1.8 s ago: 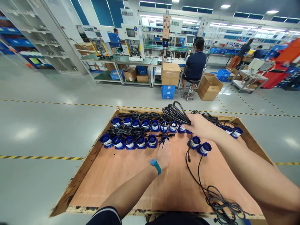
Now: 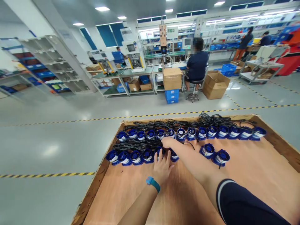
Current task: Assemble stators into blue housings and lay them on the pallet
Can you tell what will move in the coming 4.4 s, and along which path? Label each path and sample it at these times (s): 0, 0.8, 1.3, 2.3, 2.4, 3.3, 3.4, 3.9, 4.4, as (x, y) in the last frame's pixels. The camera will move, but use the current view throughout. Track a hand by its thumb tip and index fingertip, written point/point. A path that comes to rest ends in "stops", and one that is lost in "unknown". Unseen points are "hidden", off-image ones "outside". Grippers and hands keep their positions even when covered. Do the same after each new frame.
pair of blue housings with black cords: (214, 154) (214, 154) (217, 153) (210, 169) (205, 164) (195, 158) (194, 158) (192, 157) (194, 154)
left hand: (172, 165)/(170, 151) (187, 158)/(186, 150) (223, 162)/(228, 150) (213, 171)/(212, 171) (208, 167)/(207, 167) (201, 171)/(200, 158) (204, 173)/(202, 160) (204, 166)/(202, 153) (203, 161)/(201, 151)
right hand: (160, 149)/(162, 146) outside/(256, 210) outside/(266, 222) outside outside (200, 139)/(196, 132) (192, 141)/(189, 134) (186, 145)/(184, 139) (206, 151)/(201, 141)

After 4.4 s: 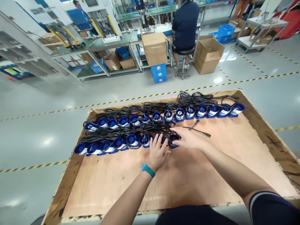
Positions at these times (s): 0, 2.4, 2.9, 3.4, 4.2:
right hand: (171, 140)/(167, 128) outside unknown

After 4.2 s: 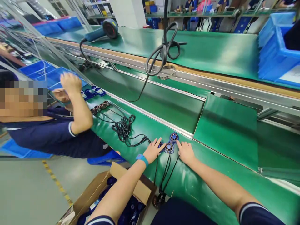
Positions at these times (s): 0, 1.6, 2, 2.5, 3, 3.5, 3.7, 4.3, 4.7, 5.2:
pair of blue housings with black cords: (164, 147) outside outside hidden hidden hidden hidden hidden hidden hidden
pair of blue housings with black cords: (175, 139) outside outside outside hidden hidden hidden hidden hidden hidden
left hand: (158, 152)/(166, 144) outside outside unknown
right hand: (181, 150)/(176, 140) outside outside unknown

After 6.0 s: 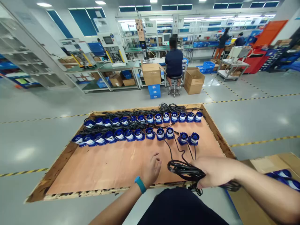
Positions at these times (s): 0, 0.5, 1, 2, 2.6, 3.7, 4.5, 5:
pair of blue housings with black cords: (165, 134) (167, 129) (166, 131) (164, 134) (155, 134) (165, 133) stops
left hand: (160, 162)/(161, 161) (164, 140)/(161, 133) (175, 134)/(172, 124) (162, 136)/(156, 127) (153, 131)/(152, 124) (162, 134)/(163, 126) (177, 164)/(174, 155) (191, 146)/(183, 133)
right hand: (199, 187)/(200, 179) (172, 110)/(171, 108) (157, 121)/(153, 118) (153, 125)/(156, 125) (158, 124)/(151, 122) (177, 142)/(177, 134) unknown

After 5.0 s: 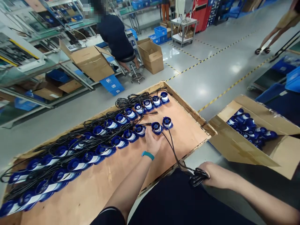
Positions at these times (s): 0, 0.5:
left hand: (162, 137)/(148, 127) (161, 127)/(146, 120)
right hand: (205, 181)/(204, 183) (163, 93)/(166, 93)

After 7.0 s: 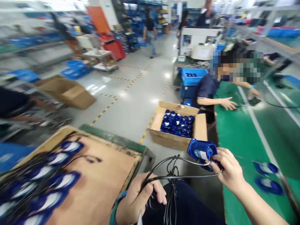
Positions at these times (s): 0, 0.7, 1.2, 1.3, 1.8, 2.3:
pair of blue housings with black cords: (202, 153) (19, 205) (23, 175) (24, 176) outside outside
right hand: (209, 161)/(210, 159) (57, 192)/(63, 184) (53, 169)/(51, 169) (53, 170)/(46, 170) (49, 193)/(54, 197) outside

